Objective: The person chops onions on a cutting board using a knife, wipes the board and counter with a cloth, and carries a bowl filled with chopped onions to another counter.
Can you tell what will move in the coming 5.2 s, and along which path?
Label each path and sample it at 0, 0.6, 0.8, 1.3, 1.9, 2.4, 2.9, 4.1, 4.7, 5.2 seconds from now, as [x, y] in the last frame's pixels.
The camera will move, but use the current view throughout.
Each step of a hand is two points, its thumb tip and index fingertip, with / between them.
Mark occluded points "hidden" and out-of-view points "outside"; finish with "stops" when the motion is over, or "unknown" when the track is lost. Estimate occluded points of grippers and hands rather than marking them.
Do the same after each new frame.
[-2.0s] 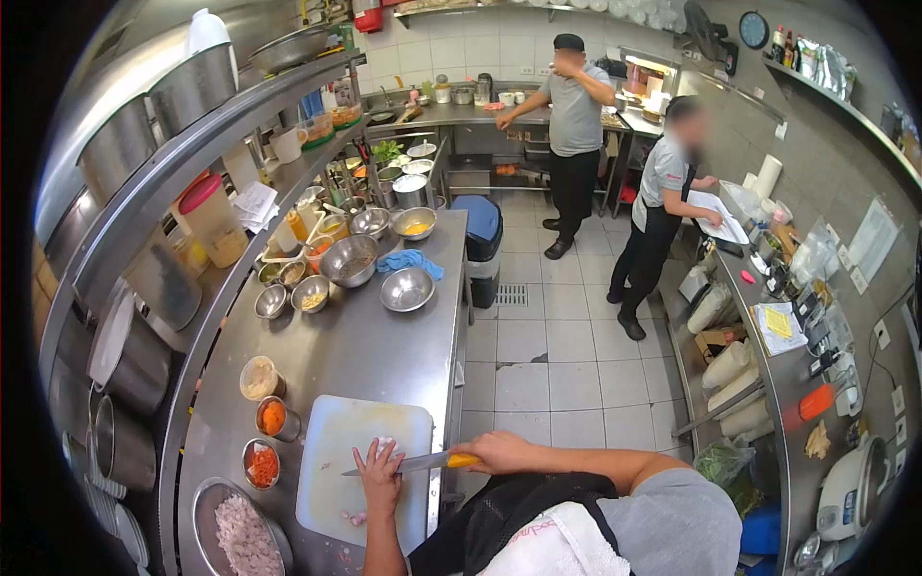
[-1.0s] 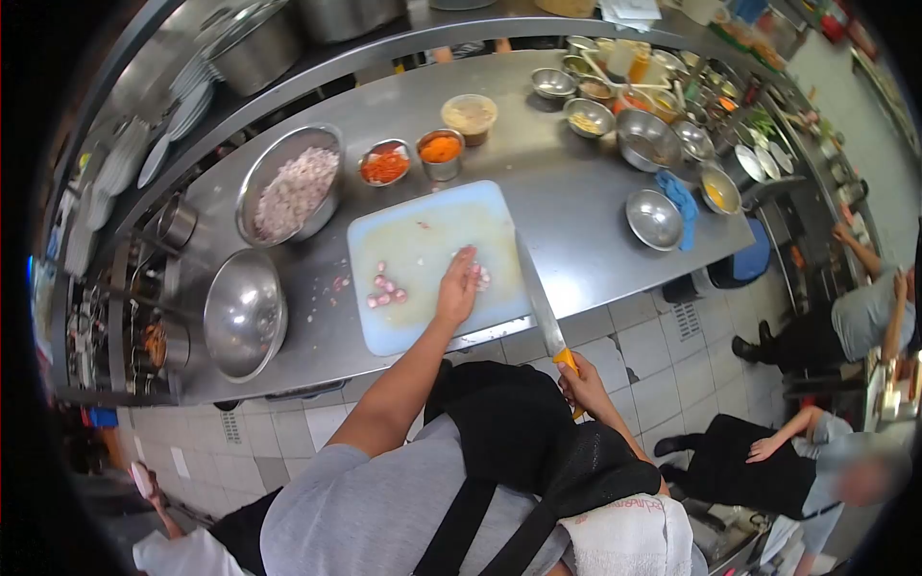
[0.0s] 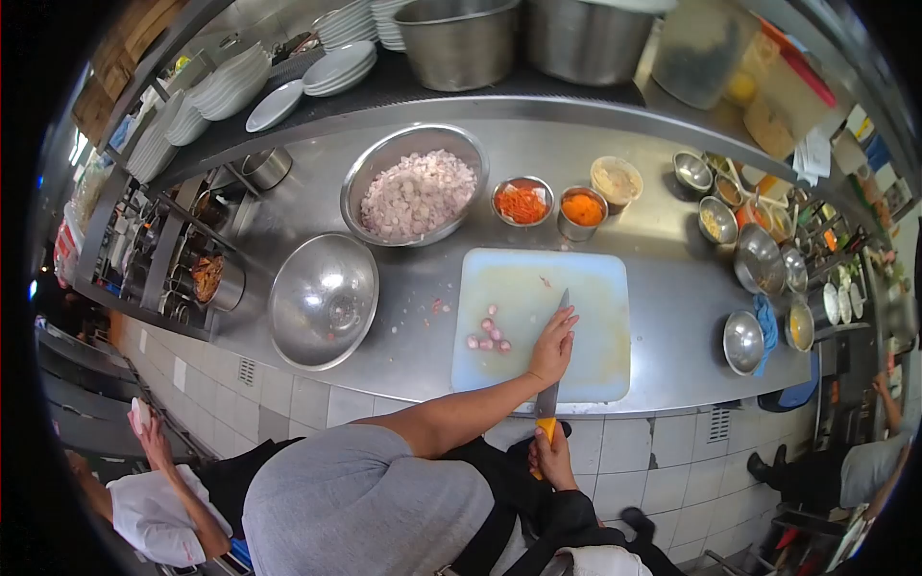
chef's knife with yellow handle: [547, 392] [508, 329] [573, 368] [576, 391] [601, 395] [591, 401] [586, 399] [597, 396] [593, 389] [592, 386]
first batch of sliced small onion: [563, 334] [402, 171] hidden hidden hidden hidden hidden hidden hidden hidden
small peeled red onion: hidden hidden hidden [487, 326] [567, 339] [583, 346] [581, 349] [594, 352] stops
left hand: [571, 329]/[578, 312] [403, 163]/[408, 156] [419, 163]/[423, 155] [486, 323]/[494, 313] [566, 343]/[578, 330] [579, 351]/[587, 348] stops
right hand: [537, 424]/[537, 424] [505, 382]/[509, 379] [549, 412]/[550, 413] [559, 439]/[564, 434] [586, 443]/[596, 436] [577, 454]/[591, 447] [576, 451]/[590, 445] [589, 444]/[599, 442] stops

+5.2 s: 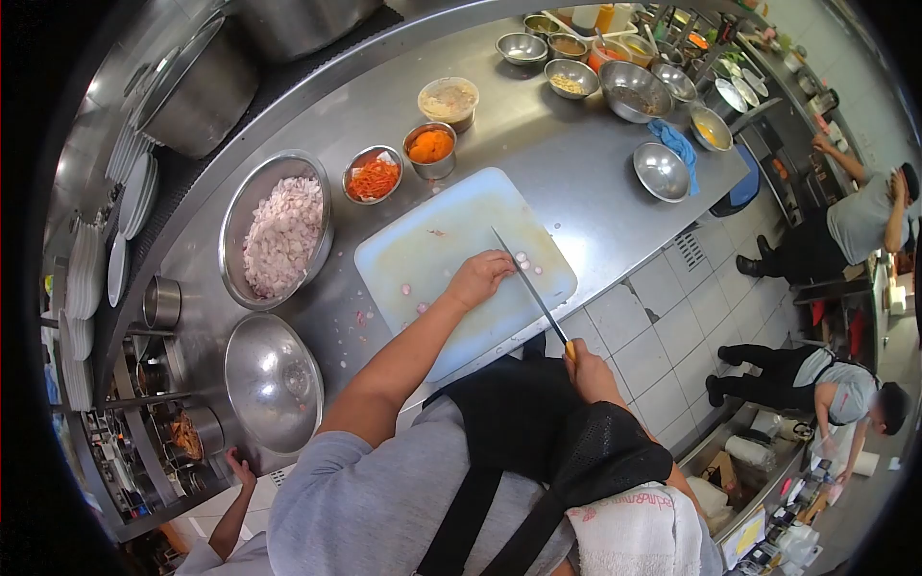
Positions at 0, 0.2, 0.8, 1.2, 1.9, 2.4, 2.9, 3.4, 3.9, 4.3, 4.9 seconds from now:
chef's knife with yellow handle: [537, 298] [535, 289] [535, 294] [533, 288] [528, 295] [525, 297] [517, 290] [517, 288] [516, 289] [565, 284] [594, 288]
left hand: [507, 269]/[511, 267] [506, 270]/[511, 267] [507, 269]/[510, 267] [504, 275]/[506, 271] [495, 269]/[502, 265] [491, 270]/[499, 268] [491, 270]/[498, 267] [491, 270]/[496, 267] [491, 271]/[494, 268] [537, 292]/[544, 283] [570, 305]/[572, 301]
right hand: [564, 353]/[574, 343] [565, 347]/[574, 336] [562, 345]/[573, 337] [554, 335]/[565, 328] [552, 347]/[563, 335] [551, 352]/[562, 342] [543, 344]/[553, 333] [544, 343]/[554, 332] [541, 342]/[553, 334] [584, 338]/[594, 320] [615, 338]/[621, 322]

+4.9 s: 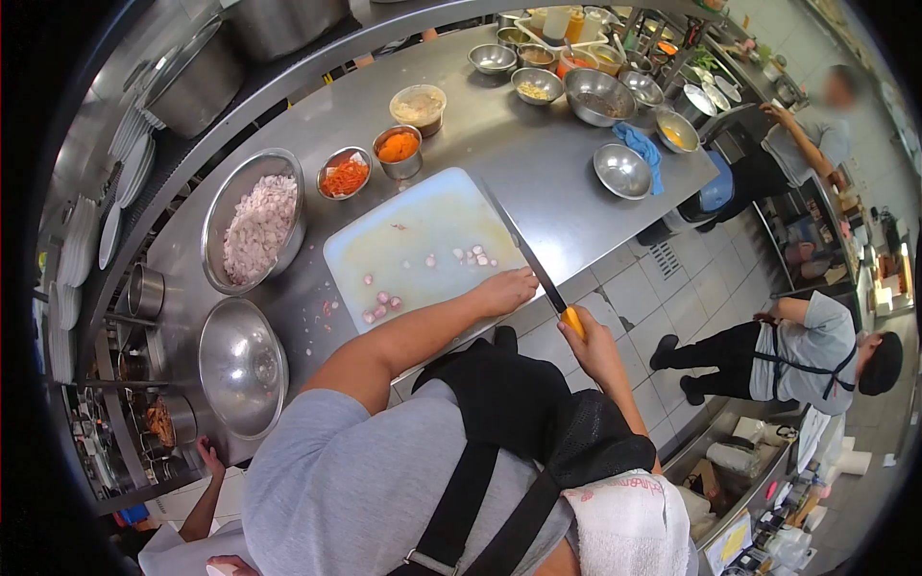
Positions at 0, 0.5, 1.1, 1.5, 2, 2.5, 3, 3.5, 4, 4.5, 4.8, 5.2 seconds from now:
chef's knife with yellow handle: [540, 272] [517, 267] [564, 275] [538, 278] [473, 311] [487, 287] [471, 298] stops
small peeled red onion: [367, 279] [367, 279] [367, 279] [367, 279] [360, 271] [435, 278] [432, 264] stops
left hand: [524, 295]/[526, 292] [464, 266]/[465, 248] [448, 263]/[447, 247] [412, 255]/[404, 240] [368, 266]/[363, 260] [441, 280]/[436, 270] [434, 278]/[434, 276] stops
right hand: [562, 321]/[570, 306] [559, 308]/[561, 286] [626, 311]/[620, 284] [578, 328]/[578, 314] [518, 337]/[516, 322] [516, 324]/[522, 313] [513, 341]/[519, 328] [504, 336]/[512, 326] stops

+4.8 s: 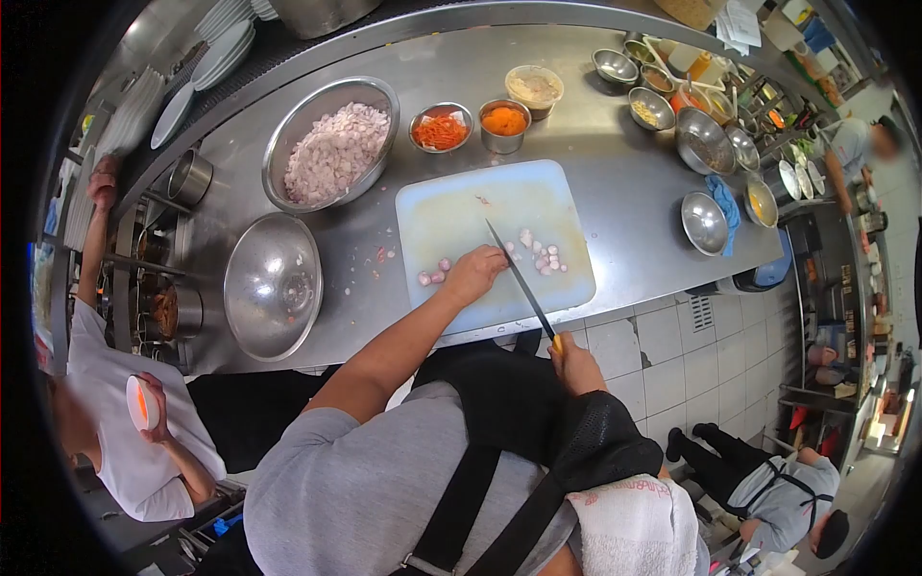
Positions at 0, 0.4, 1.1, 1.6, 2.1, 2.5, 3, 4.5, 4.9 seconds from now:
chef's knife with yellow handle: [529, 292] [528, 294] [584, 287] [583, 314] [547, 296] [490, 301] [364, 219] [575, 268] [571, 285]
small peeled red onion: [510, 251] [511, 250] [527, 239] [527, 239] [524, 236] hidden hidden hidden hidden
small peeled red onion: hidden hidden hidden hidden hidden hidden hidden [506, 232] [531, 250]
left hand: [502, 265]/[505, 262] [501, 265]/[505, 263] [519, 246]/[508, 217] [516, 232]/[510, 209] [525, 236]/[517, 214] [506, 229]/[506, 209] [309, 101]/[307, 87] [507, 235]/[514, 216] [543, 250]/[546, 244]
right hand: [550, 344]/[561, 337] [550, 346]/[561, 338] [588, 341]/[600, 322] [584, 348]/[576, 347] [537, 327]/[534, 334] [489, 327]/[488, 334] [384, 260]/[394, 266] [583, 317]/[586, 317] [576, 340]/[586, 336]

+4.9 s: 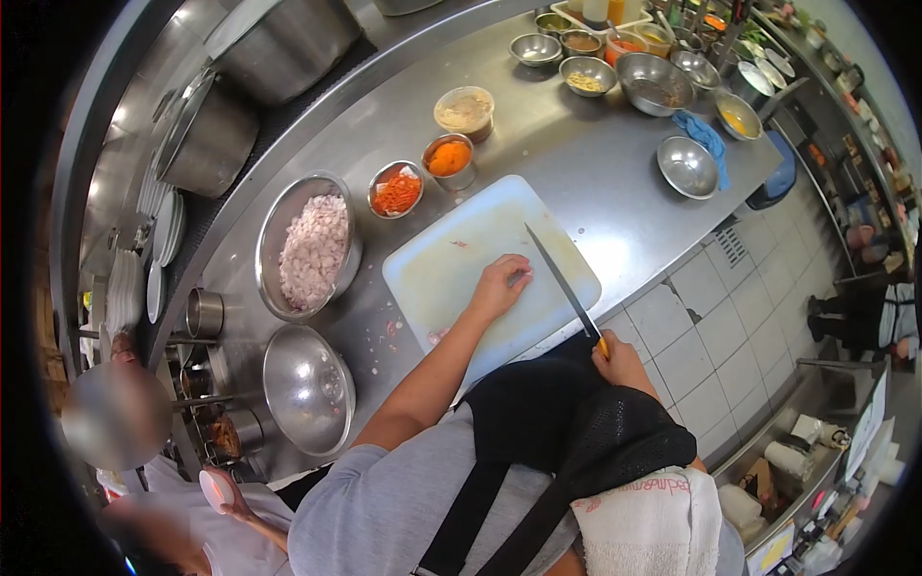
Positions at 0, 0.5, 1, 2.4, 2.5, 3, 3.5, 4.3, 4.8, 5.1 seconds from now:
chef's knife with yellow handle: [571, 294] [567, 314] [556, 305] [557, 300] [555, 299] [549, 298] stops
right hand: [594, 346]/[603, 337] [596, 367]/[607, 360] [583, 355]/[593, 349] [583, 351]/[595, 346] [583, 351]/[594, 346] [579, 345]/[589, 340] [580, 340]/[590, 332] [579, 329]/[589, 324] [576, 337]/[588, 336] [575, 341]/[587, 336]

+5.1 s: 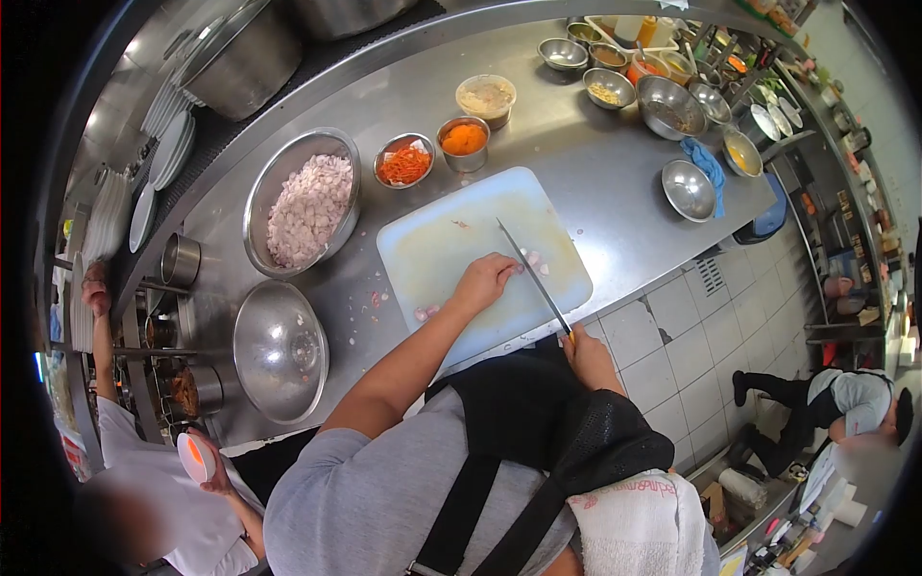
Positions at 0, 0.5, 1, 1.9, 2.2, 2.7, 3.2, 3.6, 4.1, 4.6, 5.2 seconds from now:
chef's knife with yellow handle: [540, 287] [541, 291] [541, 291] [540, 286] [537, 284] [555, 305] [551, 275] [527, 305] [537, 299] [525, 301] [527, 297]
small peeled red onion: hidden hidden hidden [451, 303] [451, 303] [451, 303] [451, 303] [466, 291] [494, 287] stops
left hand: [512, 268]/[517, 261] [515, 267]/[520, 264] [513, 268]/[517, 265] [511, 268]/[513, 264] [511, 268]/[513, 264] [511, 268]/[513, 264] [429, 256]/[428, 246] [464, 298]/[469, 284] [490, 291]/[496, 280] stops
right hand: [563, 336]/[574, 333] [564, 339]/[574, 334] [566, 339]/[576, 334] [570, 334]/[580, 329] [565, 330]/[575, 326] [585, 349]/[596, 347] [577, 325]/[585, 321] [559, 343]/[568, 339] [570, 342]/[580, 337] [561, 342]/[571, 337] [564, 336]/[571, 327]

